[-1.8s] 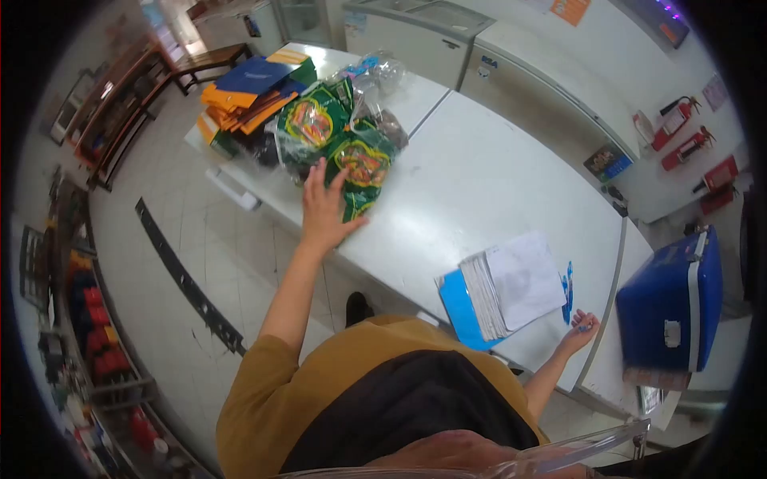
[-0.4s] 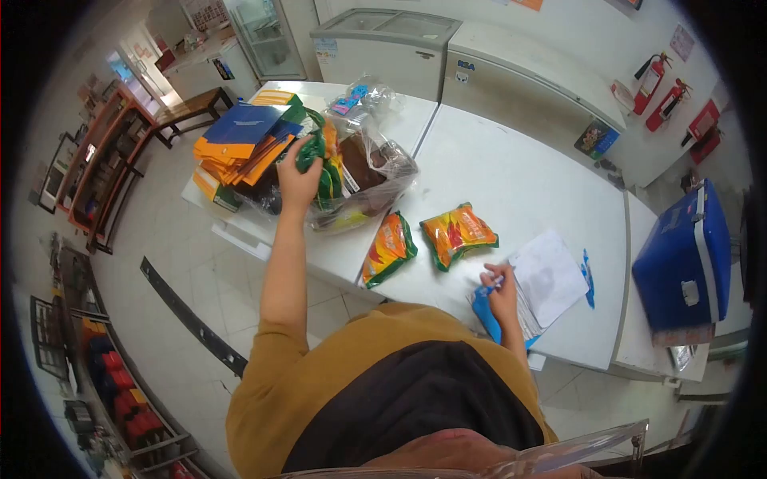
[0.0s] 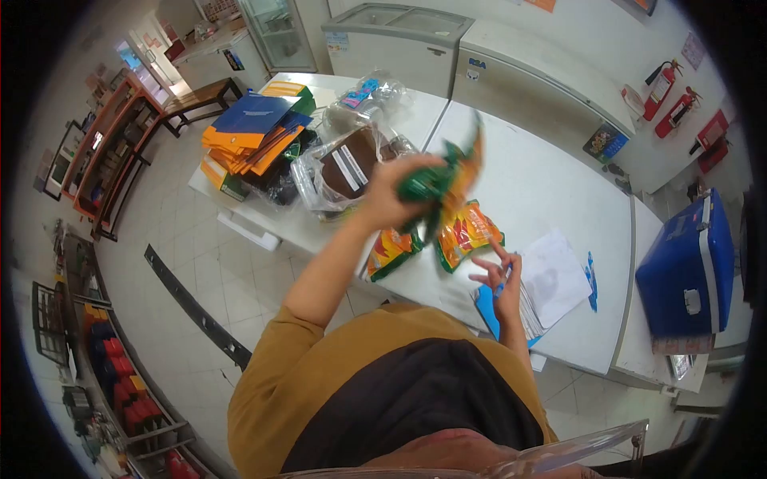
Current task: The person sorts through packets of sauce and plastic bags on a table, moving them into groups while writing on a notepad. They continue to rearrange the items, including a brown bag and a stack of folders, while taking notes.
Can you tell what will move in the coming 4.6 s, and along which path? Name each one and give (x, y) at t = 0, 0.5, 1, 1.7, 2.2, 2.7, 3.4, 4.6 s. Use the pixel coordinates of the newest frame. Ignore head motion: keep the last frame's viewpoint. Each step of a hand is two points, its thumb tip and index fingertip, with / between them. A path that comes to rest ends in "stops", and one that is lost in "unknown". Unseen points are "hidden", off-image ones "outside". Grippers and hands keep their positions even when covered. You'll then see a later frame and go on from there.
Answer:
orange and green sauce packet: (469, 235) (469, 235) (450, 229) (493, 229) stops
orange and green sauce packet: (393, 249) (393, 249) (393, 249) (408, 242) (452, 218) stops
green sauce packet with oval label: (458, 174) (489, 251) (482, 191) stops
orange and green sauce packet: (429, 192) (392, 270) (400, 276) (406, 280) (422, 248) (412, 248) stops
orange and green sauce packet: hidden hidden hidden hidden (288, 154) (300, 144) (302, 128) (492, 243)
blue ballpoint pen: (502, 280) (522, 270) (448, 268) (442, 266) (497, 263) (472, 280) (481, 286) (579, 329)
left hand: (429, 204)/(441, 166) (385, 267)/(381, 248) (396, 252)/(380, 231) (407, 260)/(404, 250) (413, 233)/(393, 212) (295, 164)/(296, 157) (275, 123)/(278, 116) (489, 233)/(492, 228)
right hand: (490, 263)/(501, 259) (510, 257)/(520, 248) (450, 264)/(461, 241) (427, 259)/(437, 251) (485, 243)/(494, 248) (455, 272)/(459, 263) (466, 269)/(475, 268) (583, 309)/(581, 307)

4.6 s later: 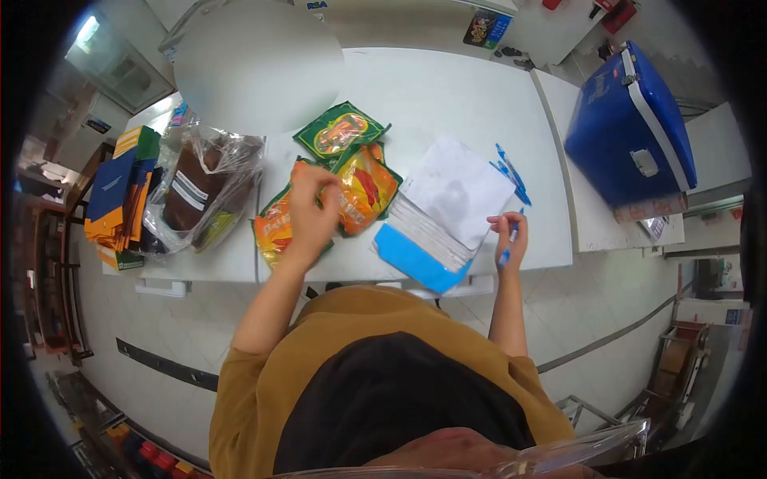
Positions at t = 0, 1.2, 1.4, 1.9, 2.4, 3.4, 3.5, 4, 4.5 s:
blue ballpoint pen: (509, 239) (443, 203) (439, 211) (436, 211) (439, 208) (437, 213) (437, 213) (529, 167) (543, 238)
left hand: (334, 188)/(334, 181) (418, 252)/(416, 227) (419, 252)/(413, 231) (418, 250)/(413, 229) stops
right hand: (505, 216)/(503, 214) (417, 209)/(421, 204) (417, 216)/(420, 209) (411, 217)/(417, 211) (412, 215)/(418, 209) (411, 215)/(419, 210) (412, 214)/(419, 209) (504, 149)/(493, 162) (486, 196)/(481, 205)

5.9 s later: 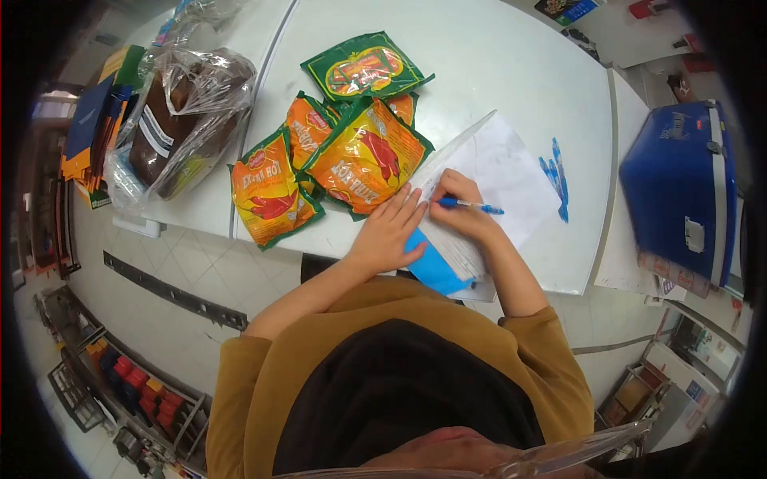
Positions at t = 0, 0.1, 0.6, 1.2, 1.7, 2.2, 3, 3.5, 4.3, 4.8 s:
blue ballpoint pen: (469, 206) (468, 205) (468, 210) (468, 213) (469, 214) (469, 214) (474, 210) (473, 213) (470, 216) (638, 289)
right hand: (431, 206)/(440, 200) (431, 206)/(440, 201) (430, 208)/(440, 203) (429, 206)/(439, 202) (431, 205)/(441, 202) (431, 201)/(442, 199) (438, 201)/(445, 197) (437, 200)/(446, 197) (436, 199)/(446, 197) (642, 262)/(630, 276)

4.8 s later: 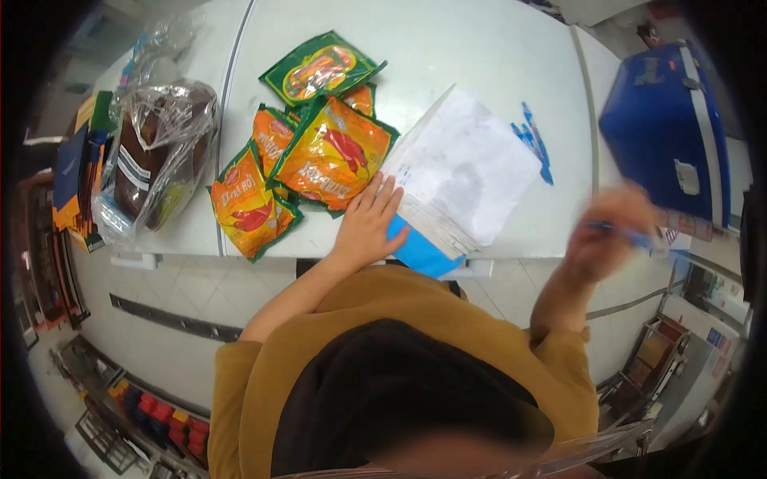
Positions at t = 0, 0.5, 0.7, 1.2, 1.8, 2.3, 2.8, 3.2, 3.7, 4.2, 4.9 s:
blue ballpoint pen: (629, 236) (542, 206) (529, 213) stops
blue ballpoint pen: hidden (541, 152) (543, 152) (492, 174) (445, 248) (474, 264) (441, 252) (438, 269) (462, 247) (448, 269) (552, 239)
left hand: (404, 226)/(399, 188) (406, 229)/(400, 190) (407, 230)/(402, 192) (406, 230)/(400, 190) (406, 231)/(399, 190) (403, 252)/(399, 191) (402, 254)/(398, 191) unknown
right hand: (628, 206)/(619, 224) (531, 210)/(537, 224) (558, 167)/(558, 170) (472, 179)/(477, 171) (427, 247)/(431, 241) (458, 232)/(456, 260) (418, 240)/(426, 243) (415, 254)/(423, 257) (448, 228)/(452, 233) (435, 245)/(441, 249) (568, 212)/(550, 230)

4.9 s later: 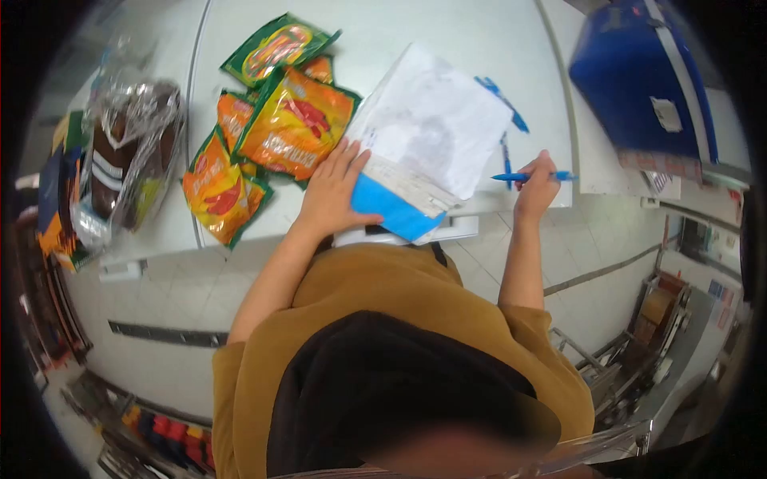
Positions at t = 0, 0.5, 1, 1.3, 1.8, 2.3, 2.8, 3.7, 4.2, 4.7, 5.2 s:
blue ballpoint pen: (532, 177) (556, 162) (533, 158) stops
blue ballpoint pen: hidden (511, 105) (511, 105) (515, 92) (521, 136) (416, 216) (425, 223) (506, 146) (506, 157) stops
blue ballpoint pen: (505, 103) (505, 103) (505, 103) (505, 103) (505, 103) (505, 103) (505, 103) (505, 103) (532, 88) (429, 222) (442, 219)
right hand: (545, 152)/(530, 172) (554, 142)/(568, 134) (529, 118)/(530, 110) (514, 109)/(515, 104) (510, 134)/(554, 101) (405, 210)/(424, 199) (412, 216)/(437, 213) (494, 154)/(514, 126) (521, 94)/(522, 88) (414, 225)/(419, 220) (427, 221)/(434, 219)

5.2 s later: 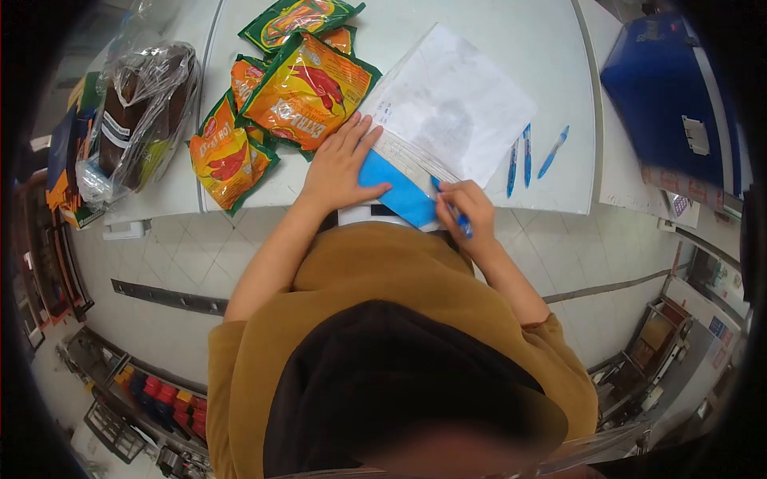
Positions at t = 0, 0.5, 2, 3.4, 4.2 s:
blue ballpoint pen: (452, 207) (530, 166) (480, 89) (487, 95) (480, 133)
brown bag with white-striped label: (127, 119) (127, 119) (188, 101) (261, 75) (261, 75)
brown plastic bag: hidden hidden (93, 141) (74, 178) (217, 40)
right hand: (436, 207)/(443, 205) (516, 152)/(527, 158) (498, 88)/(479, 79) (501, 89)/(483, 81) (471, 117)/(468, 110)

